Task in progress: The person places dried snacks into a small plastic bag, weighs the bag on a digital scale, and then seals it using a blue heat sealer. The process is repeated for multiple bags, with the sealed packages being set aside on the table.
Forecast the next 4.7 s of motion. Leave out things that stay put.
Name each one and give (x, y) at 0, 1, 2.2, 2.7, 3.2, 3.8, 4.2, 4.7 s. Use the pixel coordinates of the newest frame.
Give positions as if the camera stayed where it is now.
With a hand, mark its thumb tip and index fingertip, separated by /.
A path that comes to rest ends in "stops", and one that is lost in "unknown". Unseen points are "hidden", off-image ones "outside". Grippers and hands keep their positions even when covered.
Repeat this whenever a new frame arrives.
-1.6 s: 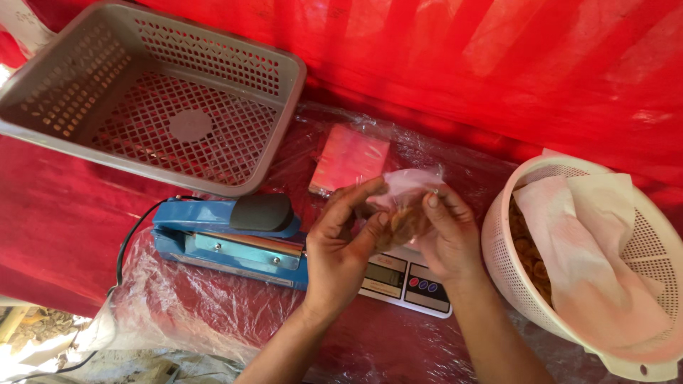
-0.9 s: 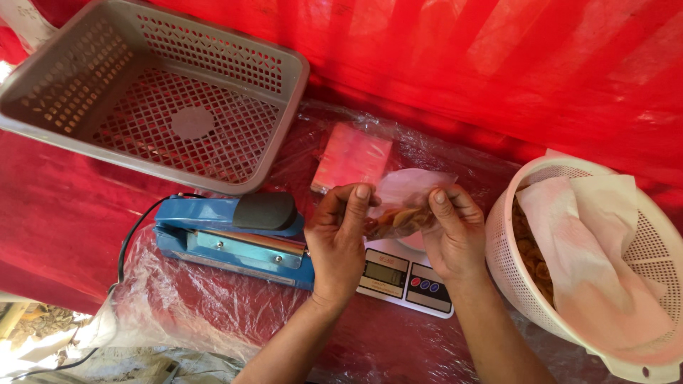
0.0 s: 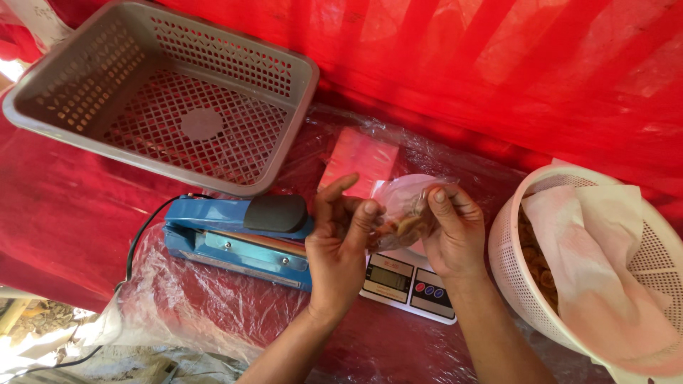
clear plastic bag of dried snacks: (403, 215) (413, 206) (415, 205) (410, 199) (395, 227) (352, 240) (304, 239) (267, 244)
left hand: (370, 207)/(357, 179) (391, 215)/(397, 197) (402, 218)/(403, 186) (398, 213)/(387, 178) (381, 241)/(381, 215) (333, 264)/(326, 228) (297, 268)/(261, 232) (277, 262)/(227, 232)
right hand: (440, 193)/(437, 190) (446, 187)/(438, 186) (445, 185)/(439, 183) (449, 204)/(410, 192) (424, 205)/(396, 200) (352, 213)/(339, 198) (298, 202)/(288, 181) (272, 192)/(266, 181)

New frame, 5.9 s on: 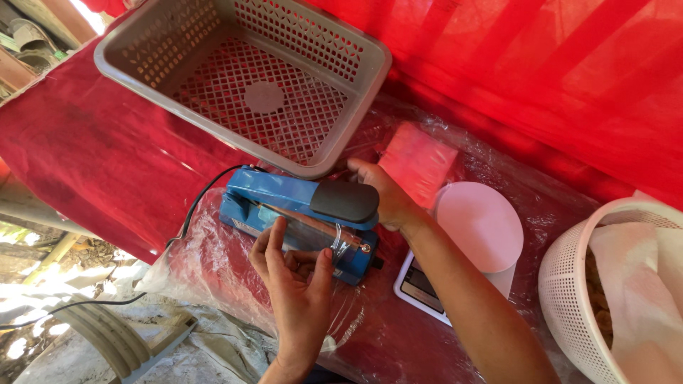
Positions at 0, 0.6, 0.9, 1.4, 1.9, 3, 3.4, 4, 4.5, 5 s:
right hand: (333, 196)/(324, 173) (331, 190)/(326, 178) (332, 192)/(325, 177) (372, 156)/(368, 143) (339, 209)/(327, 193) (301, 174)/(278, 137) (296, 205)/(270, 171) (315, 220)/(281, 189) (320, 219)/(288, 194) (319, 223)/(289, 197)

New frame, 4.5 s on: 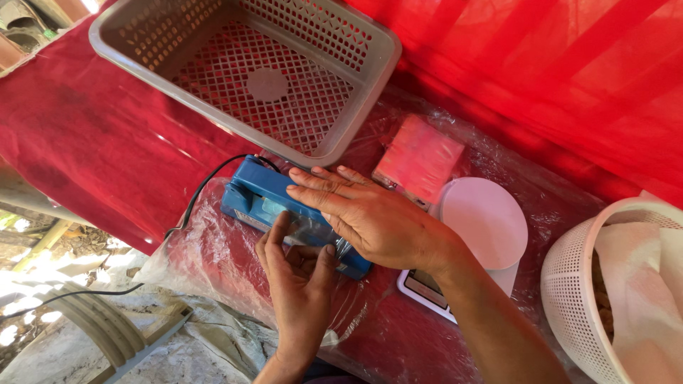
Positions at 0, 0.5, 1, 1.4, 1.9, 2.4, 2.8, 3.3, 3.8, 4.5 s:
right hand: (325, 214)/(293, 188) (324, 218)/(293, 191) (325, 219)/(295, 192) (326, 218)/(295, 189) (327, 218)/(295, 188) (327, 219)/(296, 189) (326, 220)/(296, 189) (327, 221)/(294, 190) (325, 191)/(296, 164) (351, 193)/(343, 185)

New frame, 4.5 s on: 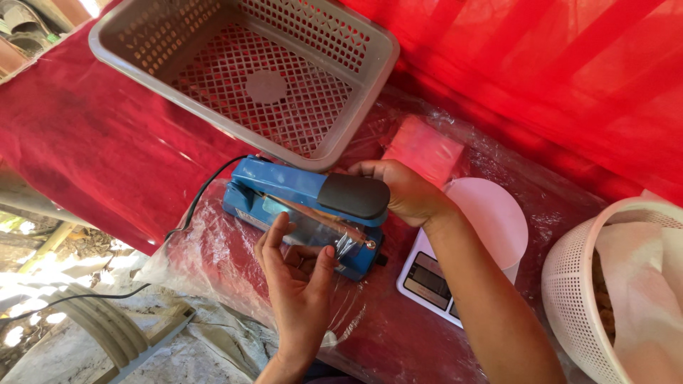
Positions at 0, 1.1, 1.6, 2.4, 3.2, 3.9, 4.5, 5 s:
clear plastic bag of dried snacks: (318, 229) (494, 226) (503, 193) (500, 192) (508, 191) (500, 200) (525, 189) (517, 194)
left hand: (329, 252)/(285, 216) (461, 250)/(453, 183) (443, 185)/(452, 187) (431, 171)/(451, 175) (419, 171)/(442, 177) (450, 183)/(456, 184) (462, 193)/(460, 180) (460, 181)/(460, 182)
right hand: (351, 192)/(343, 184) (478, 213)/(466, 201) (520, 170)/(505, 168) (531, 172)/(527, 168) (539, 166)/(530, 167) (509, 187)/(503, 182) (533, 170)/(531, 165) (527, 172)/(523, 170)

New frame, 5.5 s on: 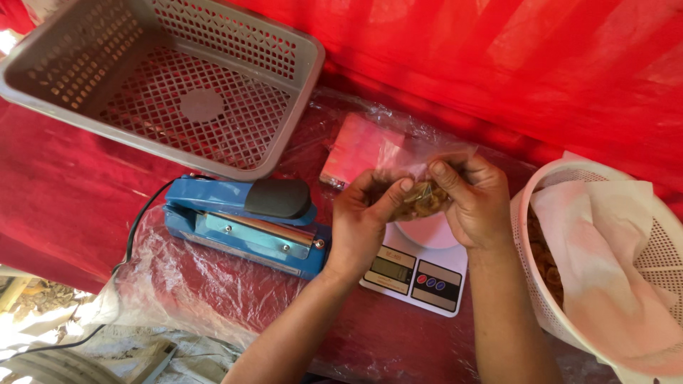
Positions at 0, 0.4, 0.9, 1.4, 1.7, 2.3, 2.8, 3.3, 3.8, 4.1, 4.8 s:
clear plastic bag of dried snacks: (423, 187) (421, 186) (413, 195) (367, 96) (356, 90) (366, 114) stops
empty clear plastic bag: hidden hidden hidden hidden (370, 151) (374, 162) (373, 165) (446, 104) (464, 150) (467, 198) (480, 192)
left hand: (404, 182)/(405, 180) (394, 179)/(403, 180) (381, 172)/(392, 169) (411, 236)/(414, 207) (398, 206)/(397, 180) (393, 226)/(384, 205) (388, 228)/(383, 186) (417, 184)/(393, 163) (412, 190)/(417, 191) (413, 191)/(417, 188) (483, 201)/(454, 185)
right hand: (438, 169)/(436, 166) (450, 166)/(448, 163) (434, 176)/(432, 168) (390, 85)/(389, 83) (377, 83)/(376, 82) (364, 174)/(368, 159) (379, 151)/(381, 144) (477, 118)/(495, 103) (513, 166)/(505, 152) (515, 200)/(503, 190) (471, 223)/(486, 223)

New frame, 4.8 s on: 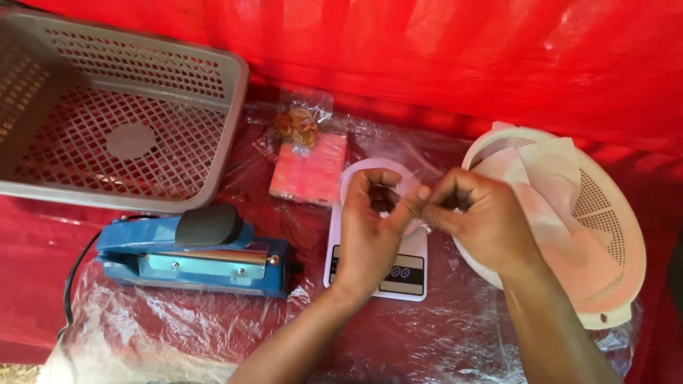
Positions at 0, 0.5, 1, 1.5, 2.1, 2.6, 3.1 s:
empty clear plastic bag: (418, 183) (422, 174) (418, 168) (432, 155) (431, 187) (424, 189) (436, 156)
left hand: (424, 191)/(396, 180) (410, 203)/(431, 199) (432, 238)/(367, 125) (410, 198)/(400, 170) (415, 207)/(390, 145) (429, 216)/(394, 143) (427, 220)/(379, 156)
right hand: (420, 212)/(434, 210) (457, 197)/(471, 191) (454, 189)/(459, 185) (467, 160)/(466, 161) (448, 192)/(456, 200) (444, 192)/(448, 197) (454, 158)/(465, 160)

